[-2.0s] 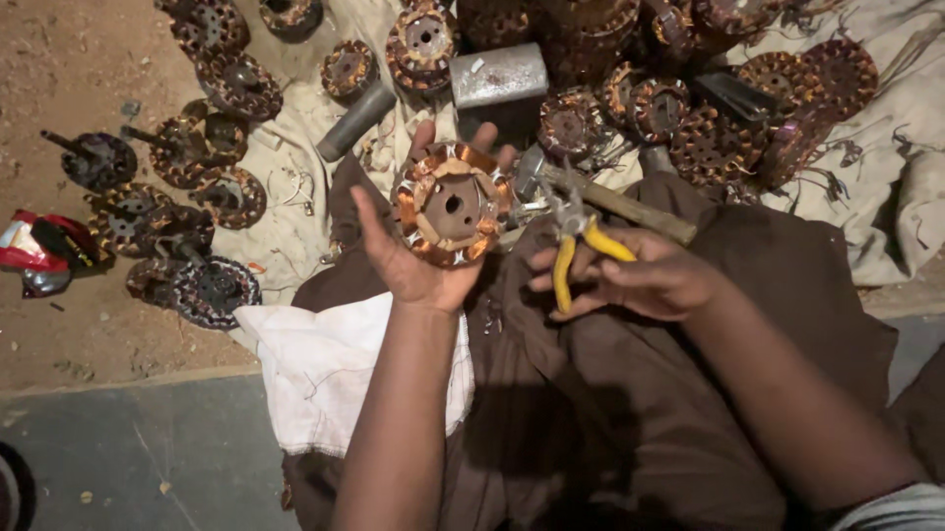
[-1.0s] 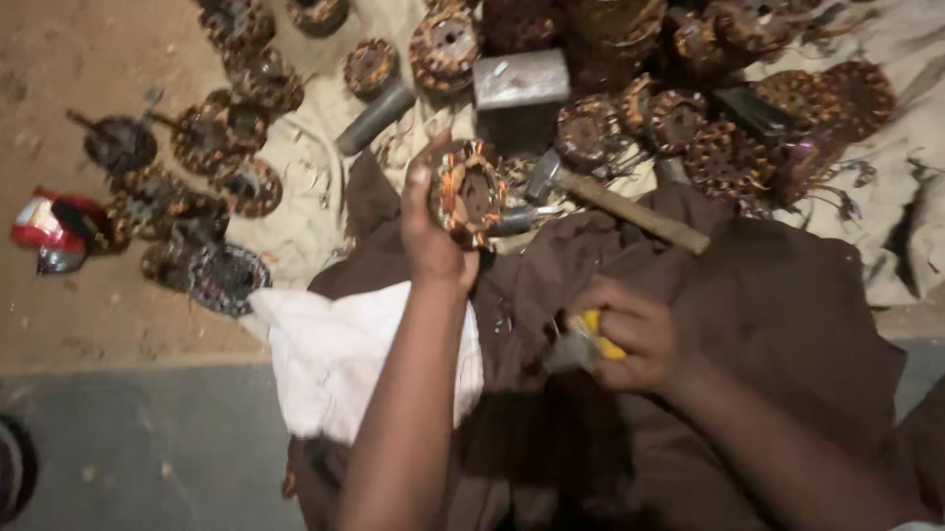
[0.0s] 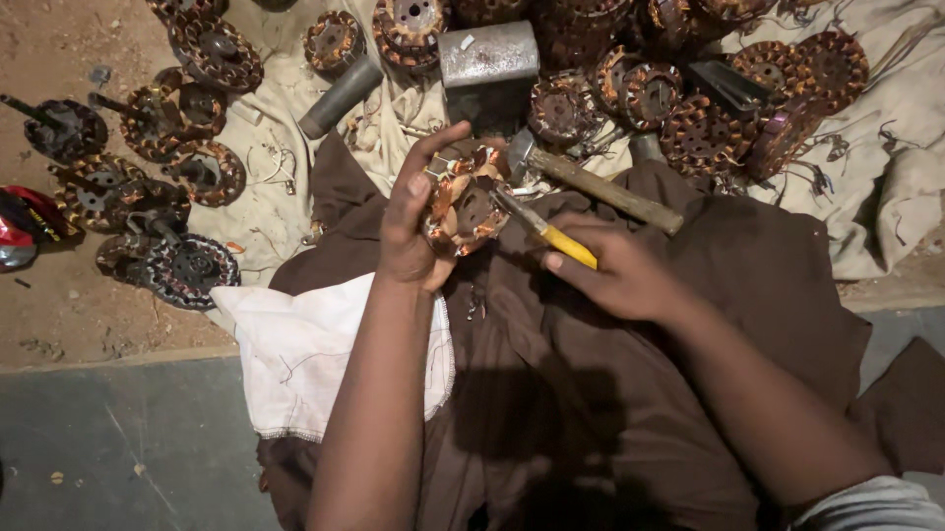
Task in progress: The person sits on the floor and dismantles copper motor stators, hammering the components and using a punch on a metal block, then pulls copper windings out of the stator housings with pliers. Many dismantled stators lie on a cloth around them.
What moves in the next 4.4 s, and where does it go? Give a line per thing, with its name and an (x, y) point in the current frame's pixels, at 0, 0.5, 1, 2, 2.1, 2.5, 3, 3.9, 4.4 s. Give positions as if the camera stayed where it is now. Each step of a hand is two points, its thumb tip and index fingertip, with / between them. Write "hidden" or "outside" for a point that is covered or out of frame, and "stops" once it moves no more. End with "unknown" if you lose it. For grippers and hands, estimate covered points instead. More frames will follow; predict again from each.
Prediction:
copper-wound motor stator with white ties: (467, 201) (469, 188) (481, 199) (481, 189) (483, 187) (489, 189) (495, 201) (482, 193) (464, 182)
yellow-handled pliers: (546, 230) (543, 234) (553, 225) (571, 175) (569, 172) (560, 178) (578, 207) (611, 189) (554, 192)
left hand: (425, 180)/(464, 126) (461, 193)/(470, 136) (466, 230)/(475, 118) (407, 163)/(463, 121) (413, 164)/(463, 121) (447, 172)/(472, 126) (481, 188)/(490, 130) (434, 195)/(452, 122) (449, 190)/(418, 124)
right hand: (549, 263)/(544, 256) (548, 262)/(542, 247) (550, 251)/(557, 267) (579, 224)/(588, 187) (574, 222)/(583, 174) (567, 223)/(575, 188) (567, 230)/(588, 222) (590, 223)/(588, 199) (562, 244)/(575, 204)

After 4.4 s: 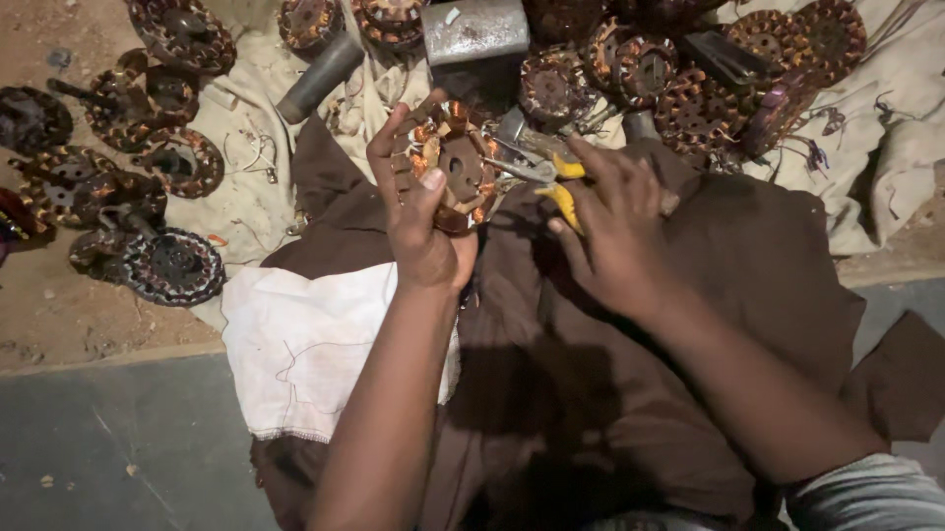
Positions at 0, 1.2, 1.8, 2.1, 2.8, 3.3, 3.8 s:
copper-wound motor stator with white ties: (453, 167) (462, 183) (448, 168) (462, 171) (476, 158) (481, 171) (472, 170)
yellow-handled pliers: (546, 174) (554, 229) (552, 195) (575, 161) (557, 165) (569, 185) (623, 161)
left hand: (437, 176)/(403, 106) (397, 191)/(434, 111) (392, 170)/(415, 102) (426, 173)/(418, 107) (504, 164)/(459, 115) (428, 146)/(445, 101) (396, 154)/(438, 102)
right hand: (555, 228)/(568, 186) (601, 233)/(593, 276) (571, 237)/(539, 235) (577, 203)/(587, 165) (559, 209)/(573, 173) (568, 209)/(560, 219) (639, 197)/(601, 193)

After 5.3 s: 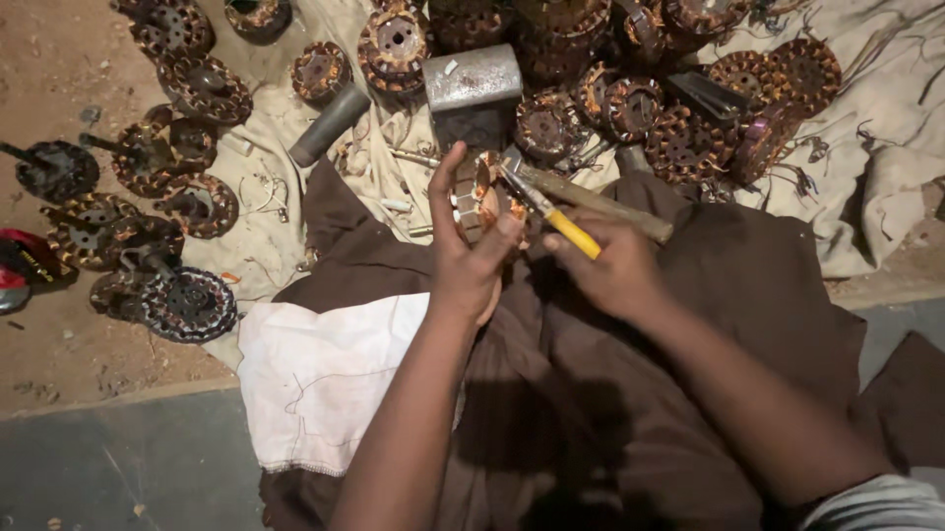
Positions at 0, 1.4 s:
left hand: (510, 216)/(459, 148) (460, 206)/(463, 149)
right hand: (545, 245)/(553, 240) (587, 249)/(582, 206)

